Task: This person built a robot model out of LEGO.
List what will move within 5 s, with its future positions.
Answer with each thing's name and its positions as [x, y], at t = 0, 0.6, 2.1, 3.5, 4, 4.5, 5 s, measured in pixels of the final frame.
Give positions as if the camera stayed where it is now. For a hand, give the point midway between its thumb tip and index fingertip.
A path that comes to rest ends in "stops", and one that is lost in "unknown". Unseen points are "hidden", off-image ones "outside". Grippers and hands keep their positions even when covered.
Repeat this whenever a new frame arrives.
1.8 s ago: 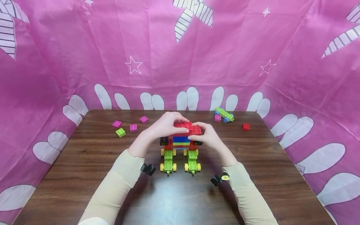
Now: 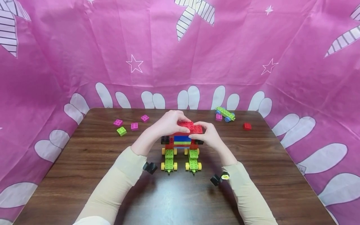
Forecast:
left hand: [195, 128] [194, 128] [182, 123] [182, 127] [182, 127] [177, 124] [144, 114]
right hand: [194, 131] [194, 130] [194, 128] [191, 127] [192, 127] [189, 126] [183, 125]

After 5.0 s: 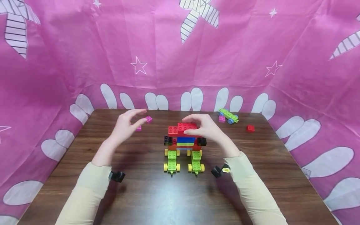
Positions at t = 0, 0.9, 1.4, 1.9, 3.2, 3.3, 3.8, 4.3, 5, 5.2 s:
pink square LEGO brick: [122, 123] [122, 123] [122, 123] [122, 123] [122, 122] [122, 122] [120, 120] [123, 117] [137, 113] [143, 114]
left hand: [148, 115] [117, 116] [119, 121] [121, 123] [124, 123] [124, 124] [121, 122] [125, 119] [139, 114] [146, 116]
right hand: [187, 127] [186, 128] [186, 128] [186, 128] [186, 128] [186, 128] [186, 129] [186, 129] [181, 130] [181, 131]

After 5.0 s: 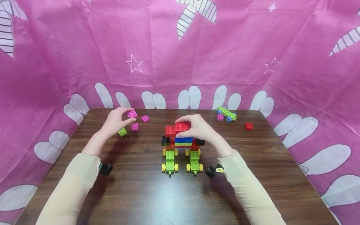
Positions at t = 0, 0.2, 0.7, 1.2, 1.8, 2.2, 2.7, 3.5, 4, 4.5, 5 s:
pink square LEGO brick: [132, 114] [138, 115] [156, 122] [162, 127] [164, 127] stops
left hand: [135, 114] [142, 116] [161, 123] [168, 128] [170, 128] [171, 128] [171, 129] [172, 130] stops

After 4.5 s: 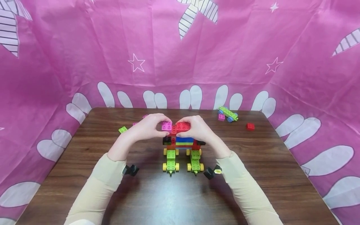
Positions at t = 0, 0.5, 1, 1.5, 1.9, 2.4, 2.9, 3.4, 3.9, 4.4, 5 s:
left hand: [173, 130] [174, 130] [175, 130] [174, 129] [174, 126] [156, 116] [143, 119] [139, 124] stops
right hand: [180, 130] [180, 131] [180, 130] [180, 130] [179, 130] [176, 125] [171, 127] stops

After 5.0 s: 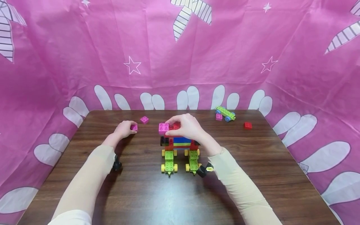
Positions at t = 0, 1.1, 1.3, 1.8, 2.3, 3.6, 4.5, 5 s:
pink square LEGO brick: [134, 128] [133, 116] [136, 114] [145, 118] [153, 123] stops
left hand: [138, 128] [138, 115] [142, 113] [154, 117] [162, 124] stops

